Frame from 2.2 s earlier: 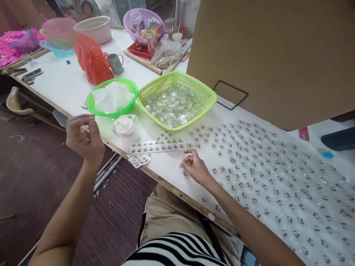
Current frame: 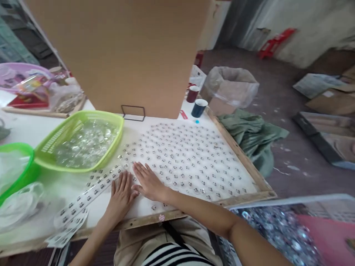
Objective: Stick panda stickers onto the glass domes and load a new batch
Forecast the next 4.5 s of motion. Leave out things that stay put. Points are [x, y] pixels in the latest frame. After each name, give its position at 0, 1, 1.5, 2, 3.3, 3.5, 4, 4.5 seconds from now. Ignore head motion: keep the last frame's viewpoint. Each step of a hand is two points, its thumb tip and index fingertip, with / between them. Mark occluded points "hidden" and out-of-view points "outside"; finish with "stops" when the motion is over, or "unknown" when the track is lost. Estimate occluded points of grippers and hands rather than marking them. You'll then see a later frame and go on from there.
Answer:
pink plastic dustpan: [328, 240] hidden hidden hidden [209, 109] [207, 110] [210, 118] [203, 134]
left hand: [136, 191]/[131, 174] [170, 185]/[171, 166] [166, 195]/[164, 169] [166, 202]/[166, 173] [166, 199]/[163, 173] unknown

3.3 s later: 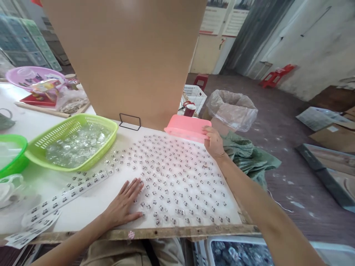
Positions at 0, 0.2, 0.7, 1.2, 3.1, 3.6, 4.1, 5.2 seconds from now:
pink plastic dustpan: [187, 128] [188, 129] [194, 136] [188, 151] hidden [190, 158] hidden [190, 162]
long panda sticker strip: [69, 196] [69, 196] [69, 196] [69, 196] [69, 196] [69, 196] [69, 196] [117, 188]
right hand: [203, 137]/[204, 139] [204, 136]/[205, 135] [213, 128]/[218, 126] [210, 145]/[215, 145] unknown

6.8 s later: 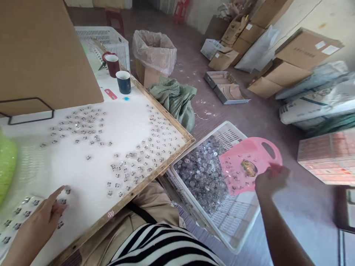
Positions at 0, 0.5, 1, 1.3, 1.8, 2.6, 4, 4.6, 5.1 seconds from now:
pink plastic dustpan: [250, 164] [217, 148] [151, 116] [65, 75] [14, 86] [50, 98] [114, 117] [109, 115] [94, 122]
long panda sticker strip: [39, 211] outside outside stops
left hand: [61, 206]/[65, 186] [31, 231]/[30, 213] [64, 173]/[54, 161] [59, 142]/[36, 136] [68, 135]/[54, 125] [82, 144]/[69, 132] [113, 128]/[105, 115] [97, 130]/[90, 122] [91, 141]/[88, 128]

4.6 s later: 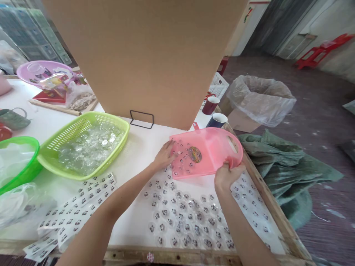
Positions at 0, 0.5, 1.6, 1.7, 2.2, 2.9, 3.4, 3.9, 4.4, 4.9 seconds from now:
pink plastic dustpan: [204, 152] [190, 154] [158, 164] stops
bunch of glass domes with panda stickers: hidden hidden [178, 221] [178, 221] [177, 219] [176, 212] [167, 169] [158, 166] stops
left hand: [178, 153]/[176, 142] [176, 165]/[177, 150] [149, 244]/[149, 196] [152, 241]/[152, 196] [164, 236]/[162, 195] [171, 228]/[168, 195] [162, 172]/[168, 161] [164, 239]/[162, 198] [165, 197]/[169, 194] [148, 197]/[145, 170]
right hand: [226, 161]/[233, 160] [214, 147]/[216, 146] [212, 208]/[211, 180] [215, 220]/[214, 195] [181, 191]/[183, 195] [184, 211]/[186, 190] [170, 172]/[165, 161] [195, 230]/[196, 196] [170, 195]/[170, 196] [180, 187]/[183, 166]

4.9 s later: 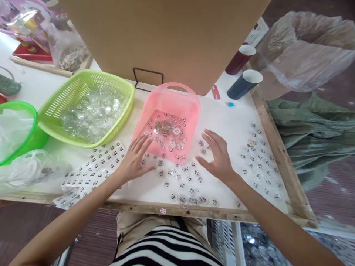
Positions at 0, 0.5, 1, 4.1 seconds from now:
pink plastic dustpan: [168, 123] [168, 123] [168, 123] outside
left hand: [158, 164]/[155, 138] [170, 172]/[172, 162] [167, 134]/[173, 122] [174, 190]/[178, 162]
right hand: [194, 156]/[199, 134] [173, 175]/[170, 167] [173, 131]/[173, 123] outside/[323, 123]

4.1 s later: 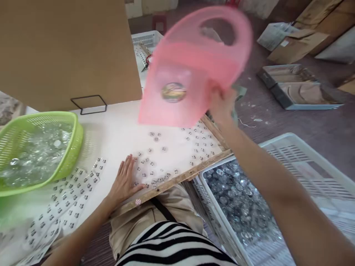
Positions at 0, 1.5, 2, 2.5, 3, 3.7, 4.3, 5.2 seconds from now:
pink plastic dustpan: [189, 72] [128, 129] stops
left hand: [144, 183]/[134, 159] [155, 178]/[147, 153] [156, 172]/[147, 150] unknown
right hand: [199, 84]/[194, 93] [167, 150]/[162, 138] [181, 130]/[179, 123] [187, 120]/[184, 117] [167, 135]/[161, 132] [186, 139]/[183, 127] [168, 167]/[162, 144] [166, 151]/[161, 130]

